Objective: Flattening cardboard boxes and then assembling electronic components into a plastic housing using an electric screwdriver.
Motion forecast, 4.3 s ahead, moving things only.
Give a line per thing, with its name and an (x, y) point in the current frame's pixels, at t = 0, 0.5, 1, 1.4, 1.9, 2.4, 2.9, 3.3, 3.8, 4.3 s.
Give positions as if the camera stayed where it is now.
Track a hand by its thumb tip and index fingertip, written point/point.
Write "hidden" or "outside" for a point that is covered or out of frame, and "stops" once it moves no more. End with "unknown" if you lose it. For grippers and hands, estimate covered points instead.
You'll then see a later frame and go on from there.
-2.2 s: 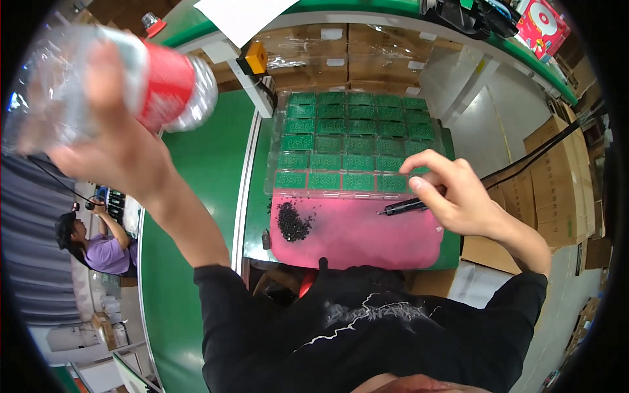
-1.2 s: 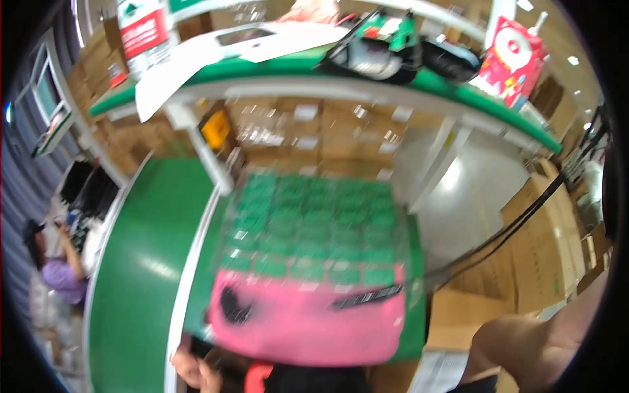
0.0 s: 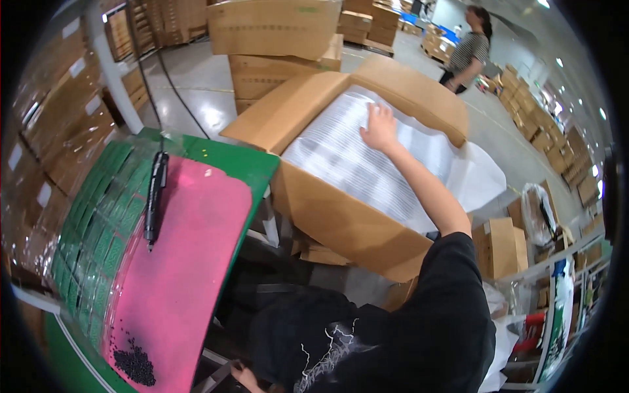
white foam packing sheet: (383, 162) (383, 167) (354, 115) (352, 121) stops
black plastic housing: hidden hidden (401, 164) (414, 187) (429, 154) (232, 157) (189, 262) (186, 280) (189, 280) (194, 282)
green circuit board: (105, 189) (105, 189) (105, 189) (105, 189) (105, 189) (105, 189) (105, 189) (105, 189) (105, 190) (75, 246)
left hand: (235, 359)/(235, 357) (230, 315)/(231, 312) (264, 291)/(267, 289) (271, 287)/(274, 286) (285, 274)/(286, 271) (243, 273)/(196, 250) (149, 351)/(135, 341) (148, 312)/(135, 302) (149, 304)/(144, 301) (113, 302)/(75, 299)
right hand: (362, 132)/(371, 107) (453, 178)/(467, 175) (385, 38)/(376, 49) (400, 140)/(403, 133) (436, 110)/(437, 118) (269, 90)/(255, 77) (63, 333)/(55, 302) (121, 280)/(109, 277) (108, 219)/(96, 213) (107, 265)/(82, 246)

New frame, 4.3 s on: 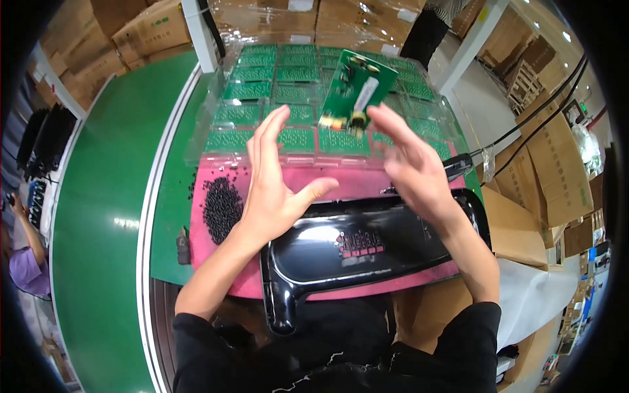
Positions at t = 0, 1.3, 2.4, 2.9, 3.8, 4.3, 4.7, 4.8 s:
green circuit board: (358, 91) (374, 256) (362, 237) stops
black electric screwdriver: (444, 171) (444, 171) (444, 171) (444, 171) (432, 143) (430, 196) (449, 234) (448, 236)
left hand: (334, 183)/(296, 117) (332, 276)/(352, 234) (330, 259)/(339, 221) (341, 250)/(342, 211) (269, 200)/(273, 188) (334, 220)/(338, 208) (339, 227)/(341, 218) (342, 230)/(345, 220)
right hand: (386, 166)/(376, 110) (403, 273)/(408, 239) (394, 250)/(396, 219) (404, 249)/(405, 206) (447, 121)/(433, 113) (505, 177)/(458, 143) (537, 261)/(519, 209) (534, 270)/(518, 213)

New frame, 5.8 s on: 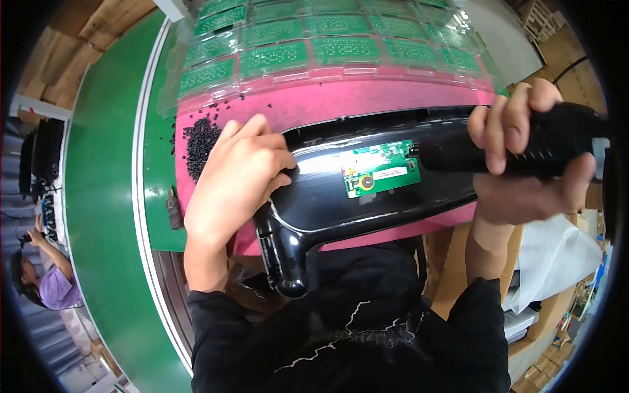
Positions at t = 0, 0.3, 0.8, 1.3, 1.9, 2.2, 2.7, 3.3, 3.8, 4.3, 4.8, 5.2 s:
black electric screwdriver: (511, 144) (513, 122) (504, 117) (494, 99) (493, 156) (490, 148) (465, 113) (457, 96) (489, 176) (483, 169) (475, 184) (470, 173)
left hand: (288, 176)/(292, 165) (278, 176)/(283, 168) (352, 188)/(350, 180) (350, 189)/(353, 179) (365, 185)/(356, 170) (356, 174)/(354, 155) (335, 134)/(324, 135) (342, 154)/(338, 144) (360, 182)/(352, 170) (346, 152)/(335, 156) (353, 158)/(340, 148) (351, 160)/(340, 150)
right hand: (595, 174)/(535, 94) (555, 123)/(495, 82) (531, 109)/(479, 78) (490, 98)/(452, 75) (603, 183)/(547, 109) (598, 194)/(531, 98) (486, 116)/(414, 79) (421, 120)/(379, 81) (568, 275)/(520, 151) (496, 214)/(437, 136) (460, 264)/(420, 158) (425, 239)/(398, 153)

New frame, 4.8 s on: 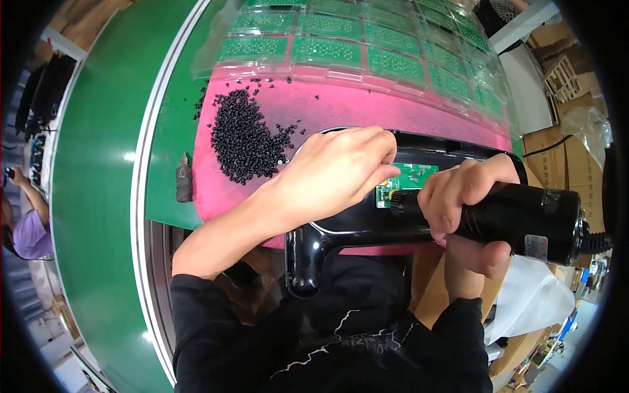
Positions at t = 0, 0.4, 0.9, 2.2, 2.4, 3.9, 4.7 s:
black plastic housing: (405, 195) (405, 195) (405, 195) (405, 195) (405, 195) outside (84, 192)
green circuit board: (406, 184) (406, 184) (406, 184) (406, 184) (406, 184) hidden (81, 211)
black electric screwdriver: (491, 216) (487, 205) (510, 234) (522, 199) (521, 196) (496, 142) (496, 142)
left hand: (392, 170)/(380, 157) (388, 171)/(379, 159) (389, 202)/(388, 186) (369, 207)/(391, 171) (375, 203)/(395, 172) (186, 205)/(138, 149) (69, 236)/(73, 212)
right hand: (505, 272)/(475, 185) (488, 250)/(455, 177) (565, 304)/(556, 217) (547, 209)/(512, 164) (547, 210)/(511, 164) (557, 310)/(561, 315) (478, 308)/(482, 303)

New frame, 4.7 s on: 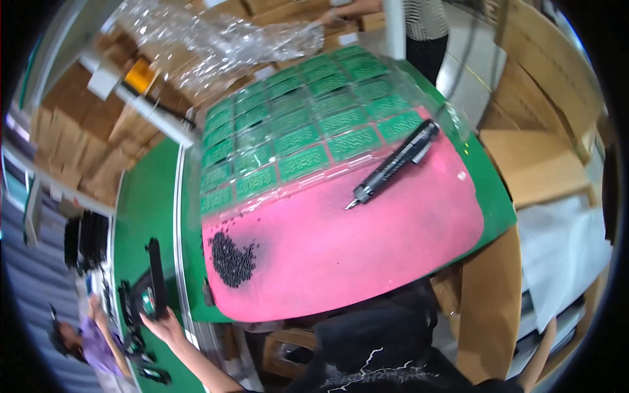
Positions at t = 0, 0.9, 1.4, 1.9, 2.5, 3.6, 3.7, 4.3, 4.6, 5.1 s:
black plastic housing: (149, 290) (138, 302) stops
black plastic housing: hidden hidden (395, 252) (365, 245) (363, 243) (357, 247) stops
green circuit board: hidden (360, 74) (360, 74) (360, 74) (359, 76) (293, 210) (310, 242) (329, 272) (330, 262) (326, 242)
left hand: (140, 314)/(143, 302) (215, 258)/(193, 245) (313, 239)/(313, 212) (300, 225)/(294, 220) (298, 223)/(292, 218) (289, 233)/(304, 210) (300, 256)/(318, 239) (304, 290)/(315, 249) (301, 280)/(310, 243) (304, 263)/(302, 232)

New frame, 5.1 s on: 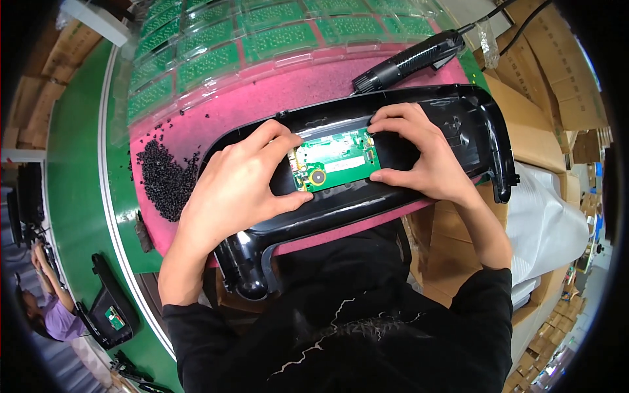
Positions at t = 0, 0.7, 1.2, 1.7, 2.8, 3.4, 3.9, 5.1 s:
black electric screwdriver: (409, 62) (409, 62) (409, 62) (409, 60) (464, 131) (477, 111) (460, 105) (433, 149)
left hand: (300, 193)/(294, 144) (297, 195)/(292, 143) (299, 188)/(287, 139) (210, 115)/(206, 108) (298, 166)/(290, 153) (289, 152)/(291, 143) (300, 182)/(301, 170) (306, 176)/(300, 165)
right hand: (383, 174)/(378, 129) (380, 172)/(375, 129) (385, 175)/(374, 111) (443, 37)/(440, 22) unknown

